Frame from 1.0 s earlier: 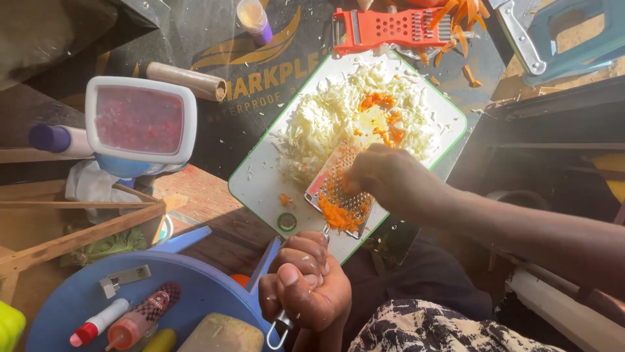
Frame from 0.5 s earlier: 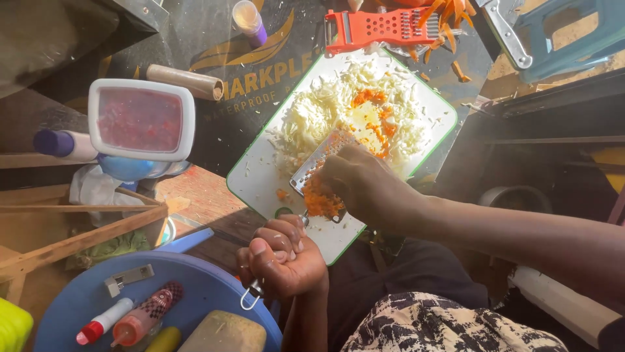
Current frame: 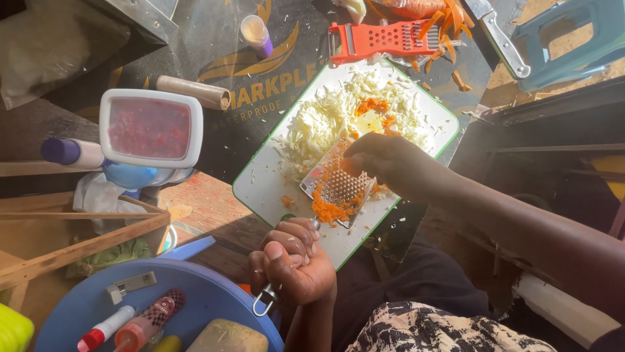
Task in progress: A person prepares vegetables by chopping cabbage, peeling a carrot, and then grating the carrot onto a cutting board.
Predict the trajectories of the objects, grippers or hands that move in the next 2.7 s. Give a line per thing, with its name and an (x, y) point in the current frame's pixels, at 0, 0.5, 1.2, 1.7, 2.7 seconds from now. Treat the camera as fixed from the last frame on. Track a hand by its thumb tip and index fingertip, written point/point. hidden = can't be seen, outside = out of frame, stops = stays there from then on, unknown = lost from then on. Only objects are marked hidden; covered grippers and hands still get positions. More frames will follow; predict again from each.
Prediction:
metal hand grater: (334, 191) (334, 185) (335, 186) (339, 177) (340, 186)
small peeled carrot piece: (350, 165) (347, 182) (351, 183) (348, 184) (343, 184)
right hand: (351, 162)/(341, 164) (355, 193)/(346, 181) (350, 177)/(351, 168) (354, 163)/(355, 166) (345, 177)/(361, 182)

